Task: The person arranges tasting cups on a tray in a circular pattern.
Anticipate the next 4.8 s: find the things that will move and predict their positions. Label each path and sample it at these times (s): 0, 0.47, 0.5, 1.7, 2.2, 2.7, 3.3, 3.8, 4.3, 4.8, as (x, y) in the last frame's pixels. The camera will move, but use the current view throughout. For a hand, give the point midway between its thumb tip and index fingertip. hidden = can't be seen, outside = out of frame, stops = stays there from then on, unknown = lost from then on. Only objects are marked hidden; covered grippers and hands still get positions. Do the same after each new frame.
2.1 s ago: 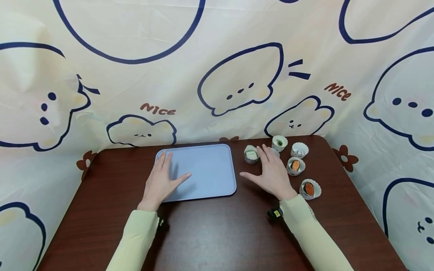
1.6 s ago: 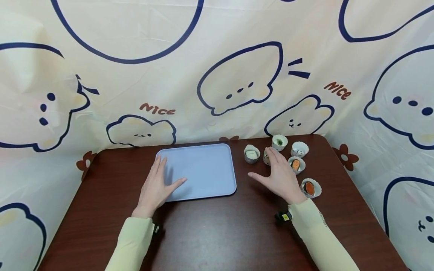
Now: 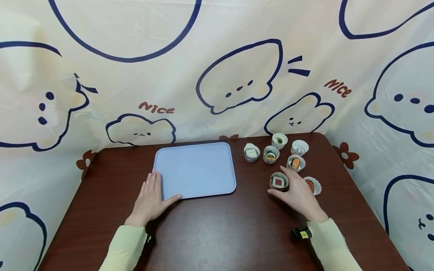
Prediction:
paper cup with red-centered square sushi roll: (279, 181) (279, 181) (279, 181) (276, 180) (272, 178) (264, 173) (250, 168) (240, 165) (233, 163) (229, 161)
right hand: (271, 178) (271, 181) (272, 181) (269, 180) (264, 177) (257, 172) (243, 167) (233, 164) (227, 163) (222, 160)

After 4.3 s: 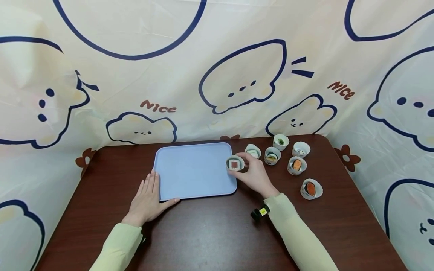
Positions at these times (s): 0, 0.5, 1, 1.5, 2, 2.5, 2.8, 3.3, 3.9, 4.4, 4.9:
paper cup with red-centered square sushi roll: (235, 164) (230, 162) (222, 159) (212, 155) (201, 151) (194, 147) (191, 146) (193, 149) stops
right hand: (228, 164) (224, 161) (216, 158) (205, 154) (195, 151) (187, 147) (185, 146) (187, 149) (188, 150) (190, 149) (191, 148)

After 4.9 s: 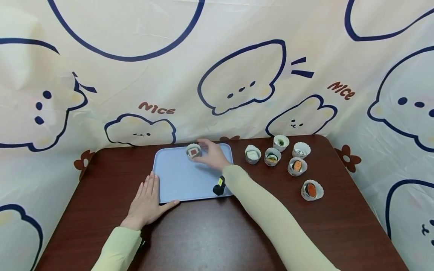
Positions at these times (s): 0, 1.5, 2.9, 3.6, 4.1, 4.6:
right hand: (191, 150) (198, 150) (217, 151) (231, 148) (242, 145) (246, 147)

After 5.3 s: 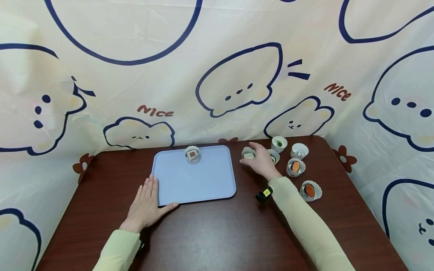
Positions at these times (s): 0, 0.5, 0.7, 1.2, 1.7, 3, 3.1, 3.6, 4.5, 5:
paper cup with white sushi: (248, 155) (247, 157) (247, 157) (247, 158) (247, 158) (245, 155) (244, 155) (239, 154) (225, 154) (216, 157)
right hand: (241, 151) (240, 153) (241, 154) (242, 157) (242, 156) (240, 154) (239, 153) (234, 153) (219, 154) (210, 157)

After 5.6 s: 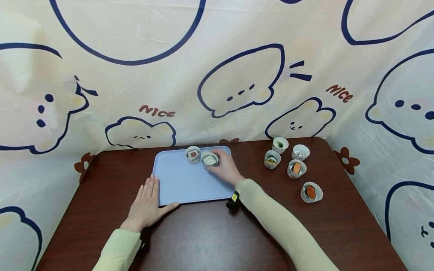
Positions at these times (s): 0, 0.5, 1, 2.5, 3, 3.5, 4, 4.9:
right hand: (204, 160) (203, 159) (202, 159) (205, 158) (206, 156) (209, 152) (215, 151) (228, 151)

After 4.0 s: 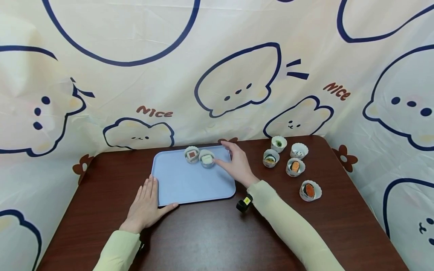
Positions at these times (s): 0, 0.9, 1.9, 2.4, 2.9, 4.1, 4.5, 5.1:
right hand: (213, 151) (227, 151) (253, 152) (269, 155) (284, 159) (302, 178) (302, 183) (302, 186)

